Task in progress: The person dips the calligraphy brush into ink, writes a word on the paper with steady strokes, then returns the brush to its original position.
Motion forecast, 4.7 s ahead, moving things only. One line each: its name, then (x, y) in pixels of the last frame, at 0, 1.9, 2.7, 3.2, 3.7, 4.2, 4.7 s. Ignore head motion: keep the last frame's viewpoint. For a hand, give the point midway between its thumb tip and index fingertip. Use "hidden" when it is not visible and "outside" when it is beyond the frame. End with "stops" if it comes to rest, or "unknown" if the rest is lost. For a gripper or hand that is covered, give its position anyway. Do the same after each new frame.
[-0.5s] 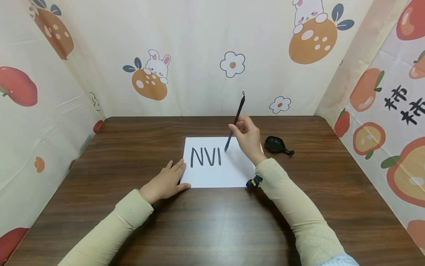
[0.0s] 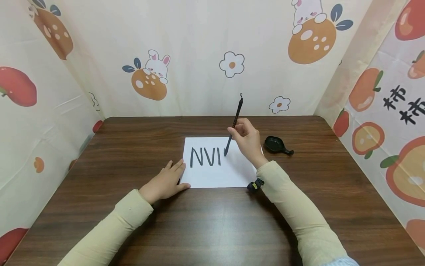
black calligraphy brush: (234, 125) (237, 122) (239, 124) (239, 126) (235, 129) (231, 133) (227, 134)
right hand: (231, 126) (235, 123) (237, 125) (237, 127) (233, 131) (228, 134) (225, 136)

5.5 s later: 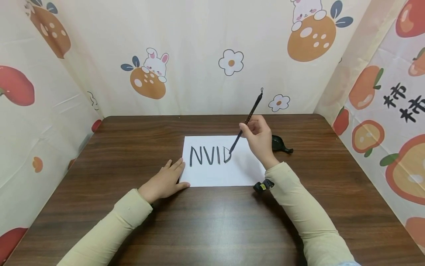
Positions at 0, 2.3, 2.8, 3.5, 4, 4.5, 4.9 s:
black calligraphy brush: (247, 122) (251, 127) (249, 129) (257, 121) (258, 120) (255, 123) (255, 125)
right hand: (243, 123) (248, 127) (246, 129) (255, 121) (257, 120) (253, 123) (253, 125)

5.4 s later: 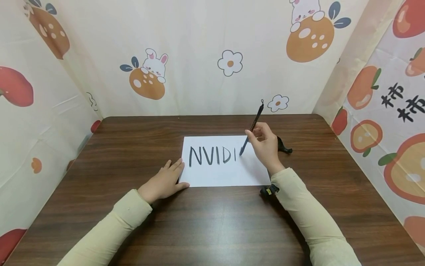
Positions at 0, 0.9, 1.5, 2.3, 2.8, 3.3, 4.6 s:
black calligraphy brush: (252, 129) (259, 123) (260, 122) (263, 126) (265, 129) (265, 129) (261, 124)
right hand: (250, 129) (257, 123) (258, 122) (261, 126) (263, 129) (264, 129) (260, 123)

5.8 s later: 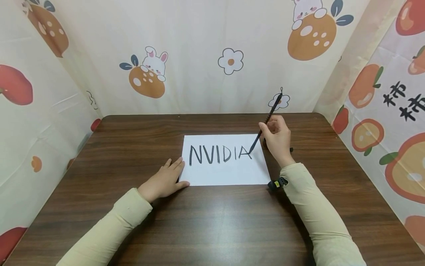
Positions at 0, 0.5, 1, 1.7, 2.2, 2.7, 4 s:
black calligraphy brush: (266, 123) (268, 121) (273, 113) (289, 103) (298, 105) (294, 120) (288, 138)
right hand: (264, 122) (266, 120) (272, 113) (286, 103) (295, 102) (296, 114) (291, 133)

